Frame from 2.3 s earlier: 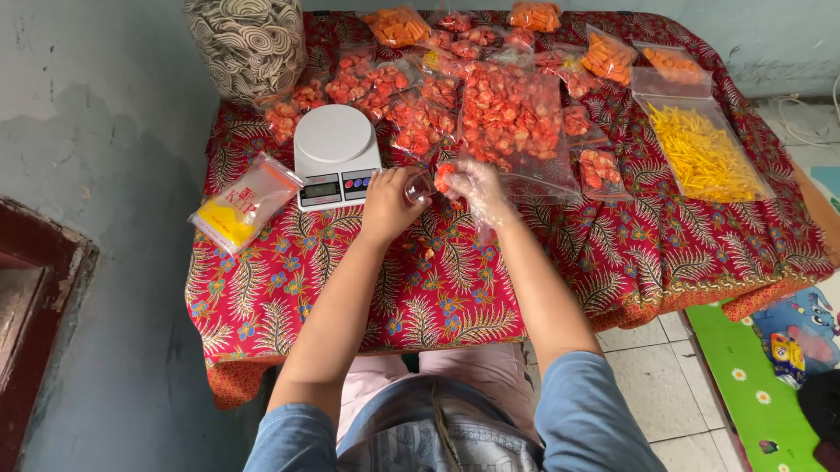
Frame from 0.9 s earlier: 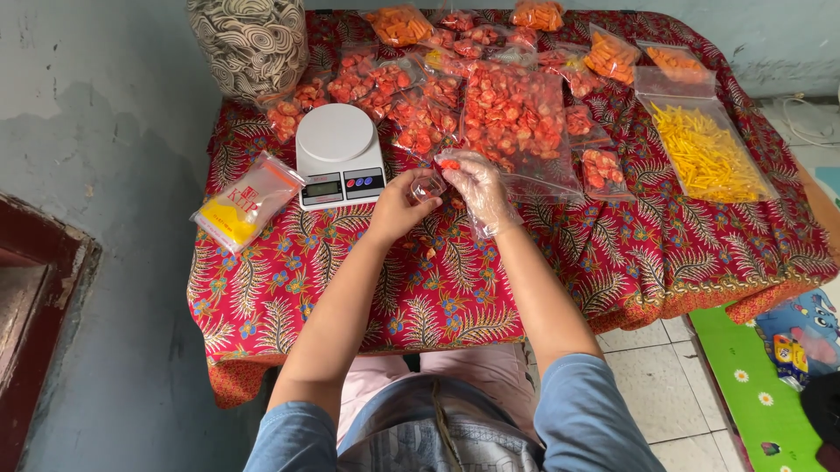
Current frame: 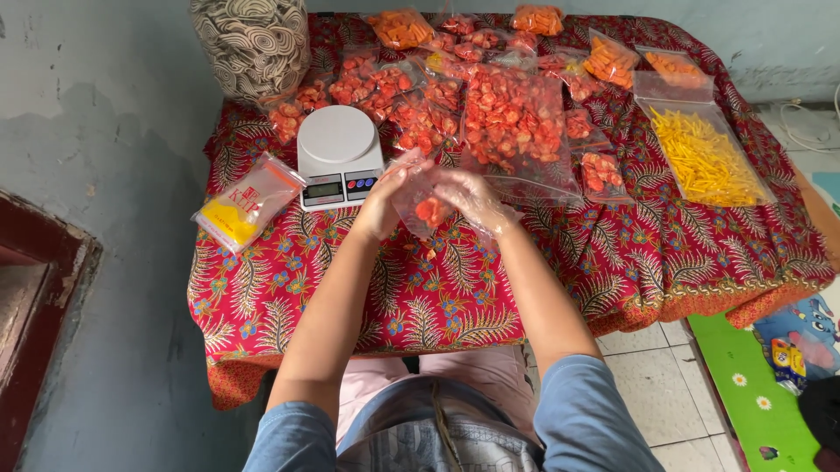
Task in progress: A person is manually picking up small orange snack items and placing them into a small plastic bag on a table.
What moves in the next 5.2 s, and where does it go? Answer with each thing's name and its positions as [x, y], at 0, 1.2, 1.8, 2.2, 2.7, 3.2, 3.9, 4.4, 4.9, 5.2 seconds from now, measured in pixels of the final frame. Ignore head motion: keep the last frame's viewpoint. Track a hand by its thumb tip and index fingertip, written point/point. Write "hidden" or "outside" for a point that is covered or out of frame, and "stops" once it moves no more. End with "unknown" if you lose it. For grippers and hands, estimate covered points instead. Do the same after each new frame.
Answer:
small clear zip bag: [420, 199] [418, 162] [398, 155] [397, 154] [397, 157] [398, 158] stops
handful of orange-red snack pieces: [429, 210] [433, 185] [408, 175] [404, 178] [403, 179] [403, 181] [405, 184] stops
handful of orange-red snack pieces: hidden hidden hidden hidden hidden hidden hidden [496, 158] [501, 158] [498, 175]
left hand: [406, 167]/[418, 150] [437, 198]/[434, 182] [421, 177]/[419, 169] [419, 180]/[413, 170] [418, 179]/[414, 174] [419, 180]/[415, 177] [421, 183]/[417, 177] [422, 185]/[418, 178] stops
right hand: [432, 184]/[427, 178] [444, 176]/[445, 166] [489, 189]/[488, 196] [506, 170]/[499, 164] [493, 165]/[494, 143] [483, 169]/[492, 155] [504, 160]/[504, 155] [490, 167]/[495, 159] [501, 161]/[506, 154] [500, 176]/[510, 171]

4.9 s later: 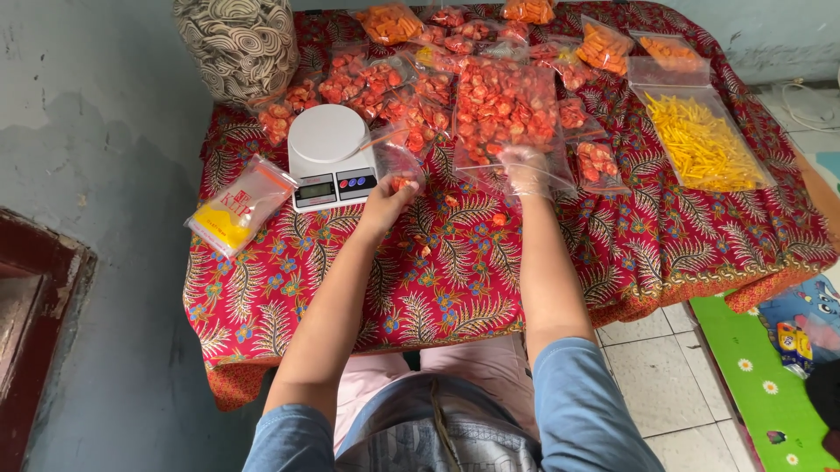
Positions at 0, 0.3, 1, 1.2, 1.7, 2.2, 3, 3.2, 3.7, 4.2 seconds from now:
small clear zip bag: [394, 160] [396, 159] [412, 174] [415, 175] [416, 178] [419, 181] stops
handful of orange-red snack pieces: [496, 152] [492, 170] [468, 158] [450, 158] [449, 166] [463, 163] [450, 171] stops
left hand: [416, 184]/[413, 176] [417, 188]/[412, 172] [392, 182]/[396, 166] [389, 188]/[396, 168] [391, 189]/[398, 170] [401, 197]/[406, 174] stops
right hand: [495, 155]/[500, 149] [494, 171]/[505, 165] [465, 160]/[467, 150] [452, 161]/[453, 153] [445, 169]/[448, 160] [470, 159]/[466, 145] [454, 171]/[452, 152] stops

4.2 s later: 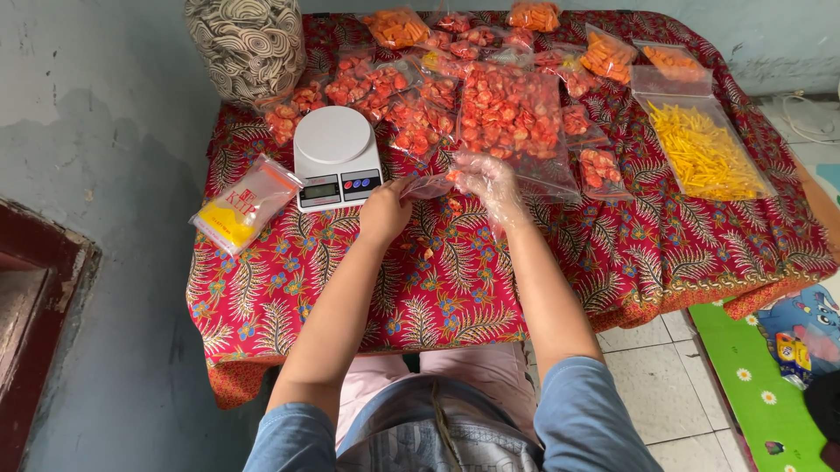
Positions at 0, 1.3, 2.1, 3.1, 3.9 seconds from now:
handful of orange-red snack pieces: hidden hidden [424, 187] [435, 205] [435, 207]
left hand: [405, 202]/[413, 178] [408, 205]/[415, 181] [426, 202]/[428, 191] [433, 209]/[440, 191] [434, 211]/[442, 193]
right hand: [457, 176]/[458, 155] [467, 166]/[465, 150] [481, 157]/[478, 146] [452, 177]/[466, 137] [455, 168]/[458, 162]

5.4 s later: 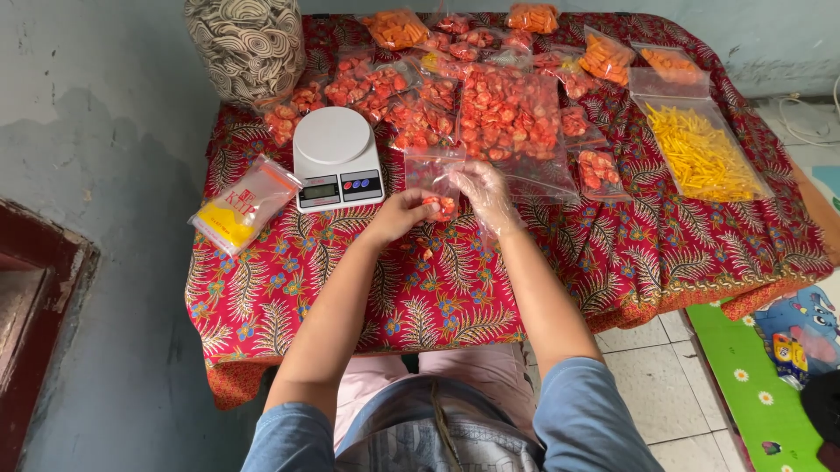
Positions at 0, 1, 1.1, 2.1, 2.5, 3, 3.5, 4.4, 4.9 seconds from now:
small clear zip bag: [433, 182] [439, 196] [438, 196] [413, 186] [382, 174] [408, 179] [408, 177] [414, 184] [420, 191]
handful of orange-red snack pieces: hidden hidden hidden hidden hidden hidden [490, 155] [457, 191] [437, 191]
left hand: [438, 206]/[441, 198] [451, 227]/[438, 190] [456, 230]/[444, 181] [443, 205]/[426, 164] [416, 176]/[388, 158] [434, 195]/[405, 157] [432, 196]/[406, 159] [437, 204]/[412, 159] [442, 213]/[422, 164]
right hand: [449, 175]/[450, 168] [456, 170]/[449, 163] [453, 173]/[445, 166] [450, 190]/[445, 195] [490, 184]/[489, 187] [475, 169]/[469, 148] [477, 161]/[474, 162] [461, 186]/[450, 183] [440, 188]/[432, 180]

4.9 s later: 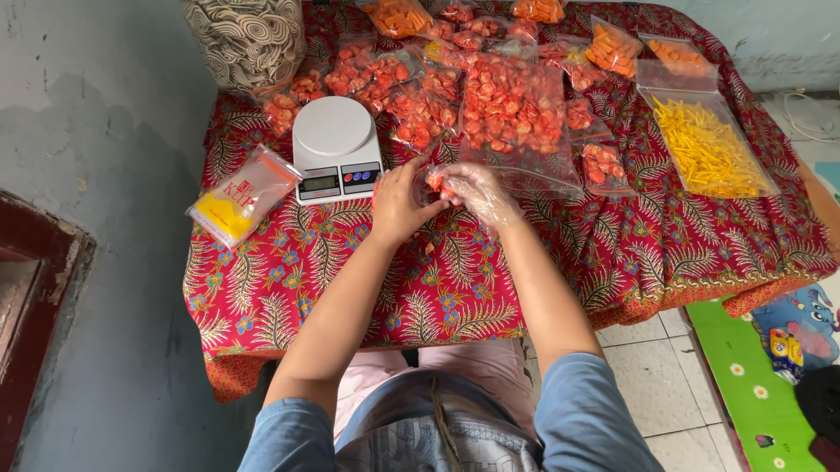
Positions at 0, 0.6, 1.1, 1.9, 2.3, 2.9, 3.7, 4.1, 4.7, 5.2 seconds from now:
small clear zip bag: [423, 185] [419, 184] [421, 182] [421, 181] [431, 218] stops
left hand: [445, 207]/[425, 157] [453, 205]/[428, 159] [448, 206]/[426, 160] [451, 201]/[416, 146] [436, 182]/[433, 175] [432, 184]/[431, 183] [433, 181]/[430, 164] [431, 177]/[427, 174] [437, 182]/[428, 162] [428, 182]/[428, 177]
right hand: [443, 181]/[435, 173] [433, 177]/[432, 166] [442, 171]/[446, 152] [484, 161]/[469, 116] [481, 175]/[442, 128] [451, 199]/[429, 140] [477, 189]/[459, 123] [459, 200]/[444, 136] [440, 164]/[449, 126] [435, 171]/[433, 135]

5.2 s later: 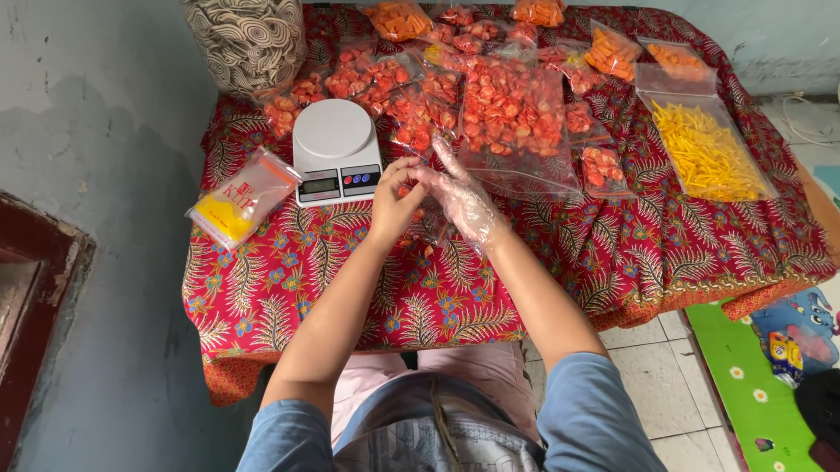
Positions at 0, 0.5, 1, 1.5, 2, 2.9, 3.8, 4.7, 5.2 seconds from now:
left hand: [426, 185]/[427, 180] [430, 184]/[431, 171] [439, 193]/[425, 178] [433, 186]/[429, 184] [431, 187]/[429, 184] [427, 185]/[425, 181] [431, 181]/[427, 180] [408, 171]/[423, 160] [435, 186]/[441, 186]
right hand: [434, 174]/[432, 138] [477, 160]/[434, 142] [479, 166]/[419, 158] [472, 165]/[415, 166] [471, 171]/[409, 171] [415, 217]/[418, 154] [428, 200]/[423, 164] [441, 187]/[459, 130] [443, 180]/[458, 133]

